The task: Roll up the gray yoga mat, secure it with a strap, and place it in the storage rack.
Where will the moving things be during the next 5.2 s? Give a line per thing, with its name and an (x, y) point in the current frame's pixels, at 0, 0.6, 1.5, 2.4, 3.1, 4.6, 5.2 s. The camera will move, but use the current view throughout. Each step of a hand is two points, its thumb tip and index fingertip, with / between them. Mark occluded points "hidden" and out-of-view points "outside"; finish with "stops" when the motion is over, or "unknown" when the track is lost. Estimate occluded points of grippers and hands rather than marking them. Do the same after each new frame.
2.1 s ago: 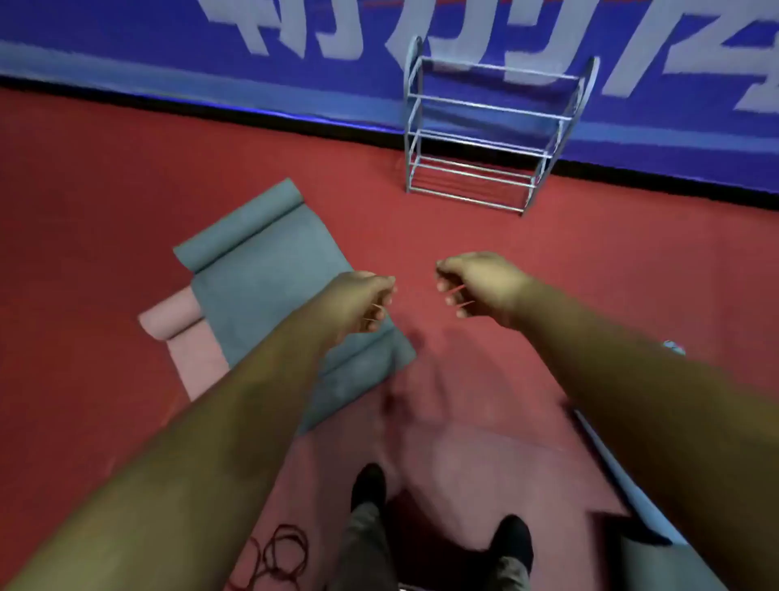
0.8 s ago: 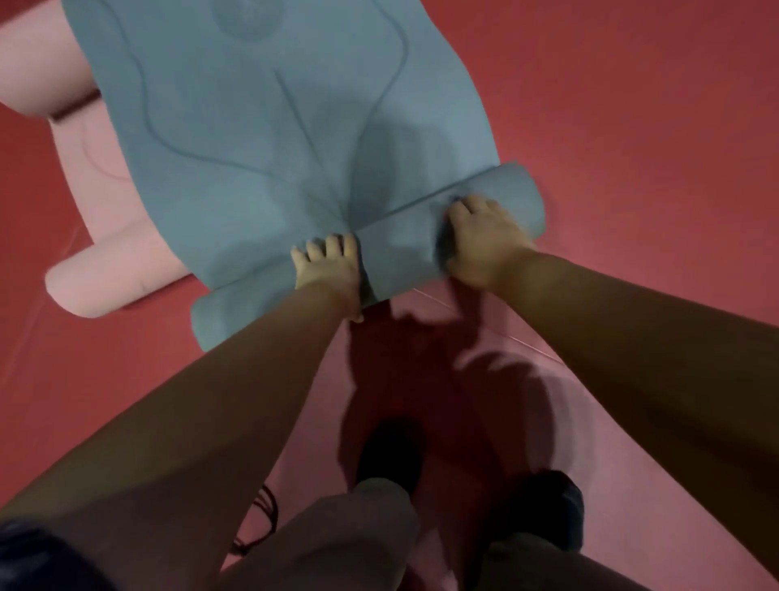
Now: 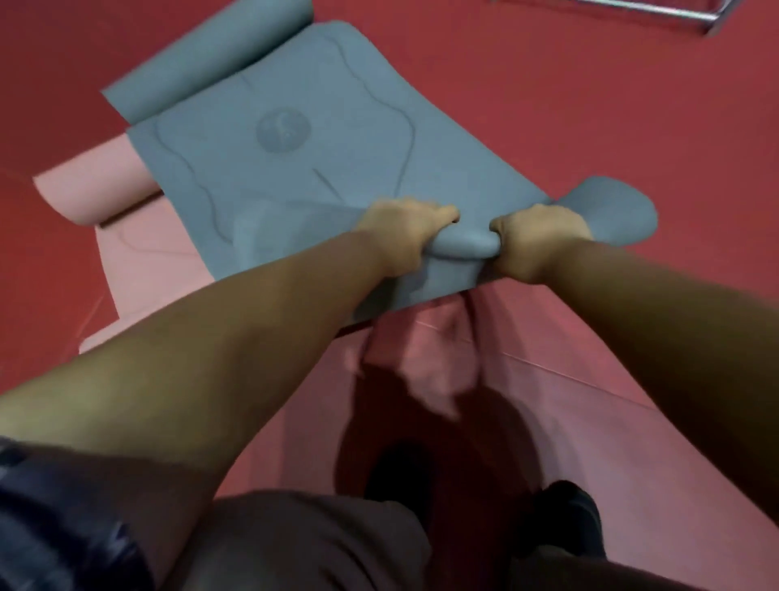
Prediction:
gray yoga mat: (335, 171) (308, 227) (304, 257) (330, 253) (566, 248) (571, 211) (595, 256)
left hand: (416, 251)/(453, 221) (453, 387)/(503, 308) (241, 274)/(233, 288) (228, 258)/(210, 270) (556, 202)/(559, 153) (495, 349)/(522, 268) (540, 501)/(553, 352)
right hand: (488, 270)/(503, 252) (517, 429)/(548, 326) (433, 393)/(482, 325) (376, 359)/(366, 334) (610, 437)/(632, 397) (622, 451)/(637, 313) (687, 559)/(756, 412)

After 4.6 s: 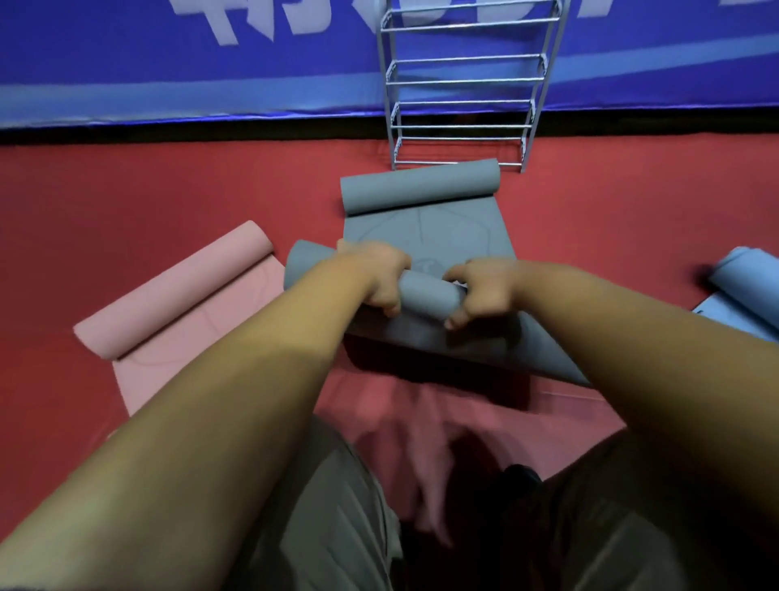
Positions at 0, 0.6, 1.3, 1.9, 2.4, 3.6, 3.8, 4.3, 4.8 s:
gray yoga mat: (428, 262) (438, 283) (455, 303) (455, 294) (437, 287) (444, 296) (441, 301) (440, 300) (435, 311)
left hand: (392, 312)/(398, 281) (417, 359)/(413, 305) (426, 358)/(428, 319) (441, 341)/(421, 299) (419, 319)/(400, 292) (415, 345)/(392, 305) (414, 347)/(384, 310) (415, 352)/(380, 308) (383, 372)/(385, 355)
right hand: (444, 334)/(448, 289) (462, 353)/(468, 298) (477, 374)/(503, 316) (476, 347)/(490, 296) (464, 329)/(491, 304) (480, 357)/(510, 321) (474, 360)/(508, 335) (474, 343)/(506, 327) (488, 371)/(485, 349)

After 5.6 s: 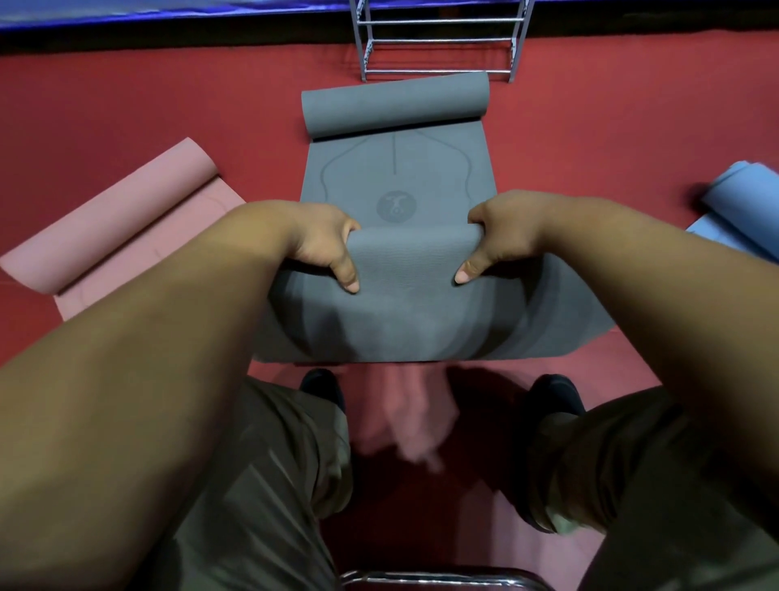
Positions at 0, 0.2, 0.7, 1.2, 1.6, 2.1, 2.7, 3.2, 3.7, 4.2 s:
left hand: (351, 295)/(355, 268) (348, 293)/(351, 256) (357, 297)/(332, 263) (348, 312)/(333, 286) (334, 313)/(336, 299) (340, 306)/(332, 279) (346, 271)/(337, 249) (361, 312)/(356, 276) (354, 293)/(351, 266) (353, 285)/(352, 260)
right hand: (455, 283)/(480, 247) (459, 276)/(484, 249) (464, 301)/(480, 265) (472, 309)/(479, 282) (477, 315)/(482, 294) (472, 298)/(491, 270) (470, 275)/(469, 240) (474, 261)/(479, 251) (467, 294)/(477, 261) (455, 274)/(456, 221)

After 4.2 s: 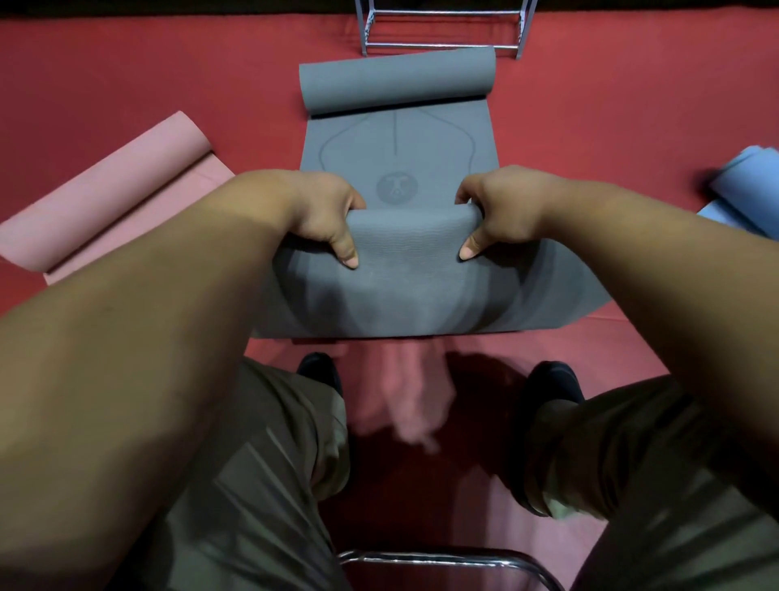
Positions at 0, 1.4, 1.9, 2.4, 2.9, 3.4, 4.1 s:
left hand: (352, 268)/(351, 241) (366, 276)/(374, 246) (372, 264)/(371, 242) (383, 276)/(377, 236) (389, 272)/(384, 223) (389, 283)/(386, 224) (391, 271)/(388, 222)
right hand: (459, 258)/(460, 202) (464, 281)/(482, 263) (448, 282)/(453, 229) (446, 276)/(451, 224) (442, 271)/(456, 232) (441, 271)/(459, 236) (440, 272)/(448, 221)

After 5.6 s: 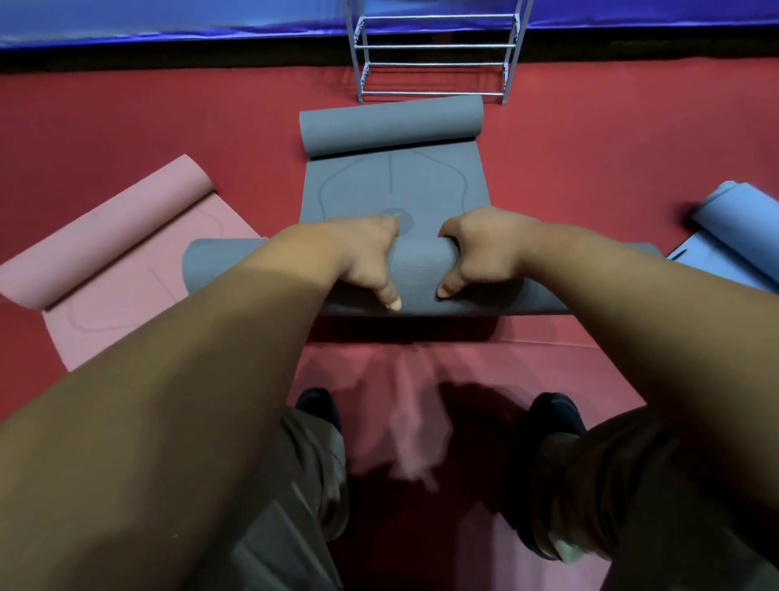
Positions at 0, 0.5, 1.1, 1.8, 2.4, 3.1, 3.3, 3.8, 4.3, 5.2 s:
gray yoga mat: (414, 234) (421, 220) (421, 225) (426, 221) (422, 224) (425, 222) (429, 224) (428, 224) (429, 225) (434, 226)
left hand: (393, 308)/(388, 246) (414, 293)/(407, 223) (404, 296)/(407, 250) (416, 281)/(416, 230) (420, 284)/(413, 226) (418, 294)/(415, 228) (420, 290)/(412, 230) (425, 288)/(416, 224) (423, 288)/(412, 237) (417, 304)/(416, 233)
right hand: (439, 301)/(450, 259) (460, 298)/(471, 247) (453, 304)/(448, 246) (452, 297)/(448, 233) (450, 302)/(451, 237) (446, 298)/(463, 247) (449, 294)/(460, 236) (447, 294)/(460, 233) (454, 298)/(458, 252) (451, 295)/(475, 260)

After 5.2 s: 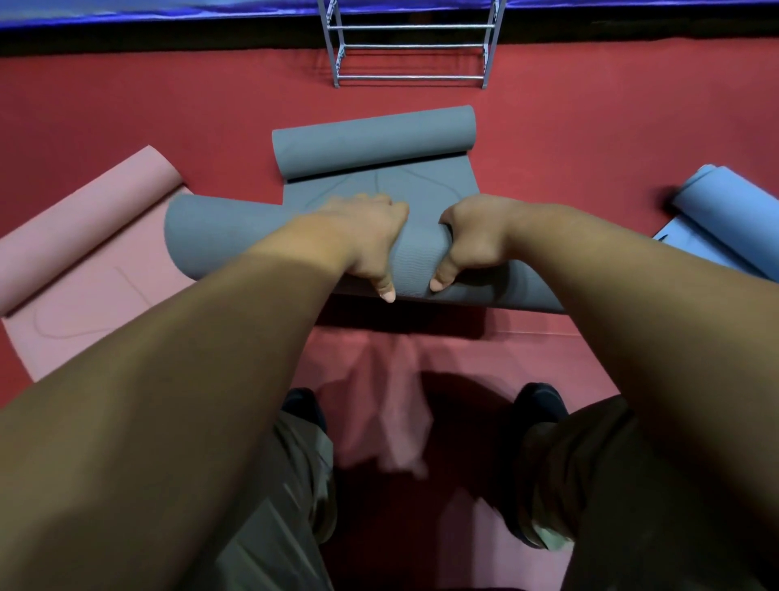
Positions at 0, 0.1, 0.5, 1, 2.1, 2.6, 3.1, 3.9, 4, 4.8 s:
gray yoga mat: (411, 222) (411, 222) (411, 222) (411, 224) (410, 230) (406, 235) (401, 237) (394, 268) (399, 274) (402, 311)
left hand: (396, 305)/(393, 229) (399, 295)/(393, 231) (403, 290)/(390, 232) (403, 295)/(390, 232) (394, 311)/(384, 241) (394, 301)/(381, 250) (397, 323)/(384, 265) (398, 377)/(391, 318) (400, 380)/(397, 336) (413, 439)/(408, 398)
right hand: (431, 294)/(455, 256) (433, 293)/(452, 251) (441, 294)/(457, 249) (446, 305)/(447, 229) (438, 302)/(453, 260) (449, 306)/(438, 235) (448, 317)/(443, 266) (453, 373)/(449, 324) (456, 381)/(453, 337) (451, 452)/(445, 391)

